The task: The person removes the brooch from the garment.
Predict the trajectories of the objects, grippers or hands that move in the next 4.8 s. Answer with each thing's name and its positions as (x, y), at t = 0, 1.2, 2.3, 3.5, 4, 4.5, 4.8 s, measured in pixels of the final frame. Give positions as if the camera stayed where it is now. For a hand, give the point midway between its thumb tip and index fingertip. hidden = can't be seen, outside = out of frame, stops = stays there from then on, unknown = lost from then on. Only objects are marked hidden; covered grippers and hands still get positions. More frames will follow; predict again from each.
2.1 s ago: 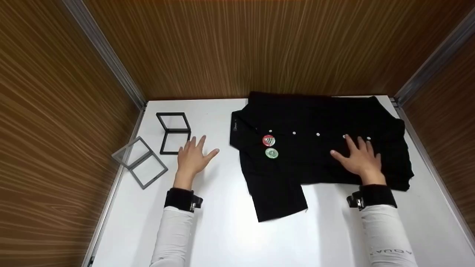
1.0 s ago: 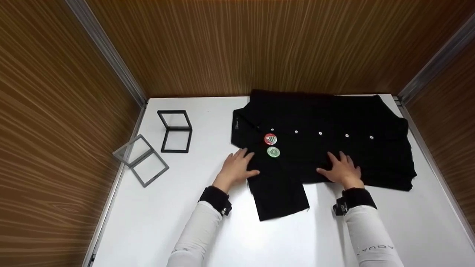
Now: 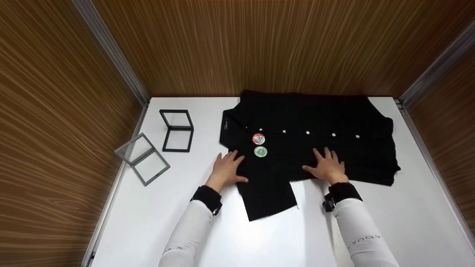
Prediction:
left hand: (249, 166) (243, 168) (254, 155) (259, 154) (262, 149) (259, 145) (258, 144)
right hand: (313, 155) (316, 161) (284, 154) (270, 153) stops

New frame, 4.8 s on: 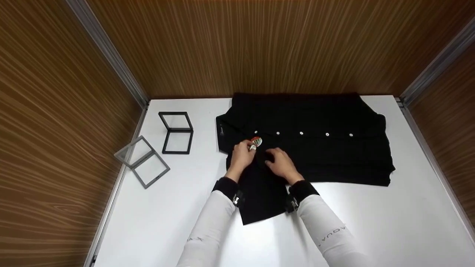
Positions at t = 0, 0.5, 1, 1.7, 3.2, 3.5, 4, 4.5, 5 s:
left hand: (257, 145) (256, 146) (252, 150) stops
right hand: (270, 154) (270, 155) (268, 156) (260, 157) (260, 158) (260, 157) (260, 158) (261, 159) (265, 156)

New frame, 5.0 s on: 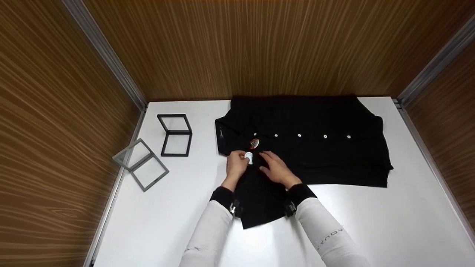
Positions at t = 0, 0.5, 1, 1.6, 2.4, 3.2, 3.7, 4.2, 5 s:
round green and white brooch: (248, 158) (248, 158) (243, 163) (238, 157) (237, 157) (245, 150) (252, 151) (255, 152) (257, 152)
left hand: (251, 155) (252, 154) (244, 159) (239, 155) (239, 155) (246, 146) (252, 145) (256, 147) (256, 147)

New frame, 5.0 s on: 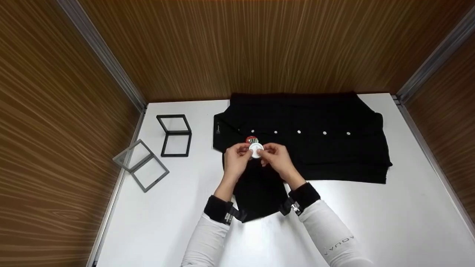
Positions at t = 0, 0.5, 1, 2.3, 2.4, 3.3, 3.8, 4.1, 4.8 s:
round green and white brooch: (256, 151) (257, 151) (257, 151) (257, 155) (257, 156) (241, 157) (222, 161) (205, 161) (168, 164)
left hand: (255, 146) (256, 147) (257, 147) (256, 150) (257, 152) (242, 153) (223, 158) (206, 158) (169, 163)
right hand: (262, 149) (263, 150) (264, 150) (263, 154) (263, 155) (267, 162) (288, 158) (296, 158) unknown

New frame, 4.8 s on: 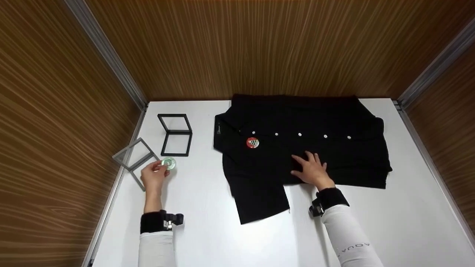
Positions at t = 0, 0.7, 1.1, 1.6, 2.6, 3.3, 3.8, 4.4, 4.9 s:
round green and white brooch: (168, 163) (144, 169) (148, 169) stops
left hand: (169, 162) (144, 168) (147, 168) (148, 169) (148, 160) (136, 138) (138, 141) (141, 143) (146, 152)

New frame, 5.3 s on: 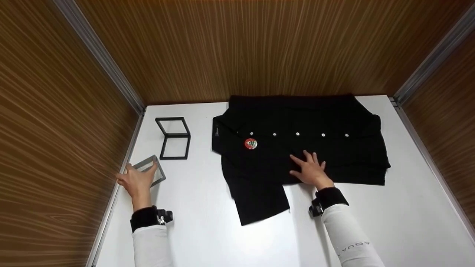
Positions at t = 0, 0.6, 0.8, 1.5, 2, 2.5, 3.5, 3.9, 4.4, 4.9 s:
left hand: (147, 162) (150, 169) (151, 171) (153, 173) (154, 173) (176, 160) (244, 167) unknown

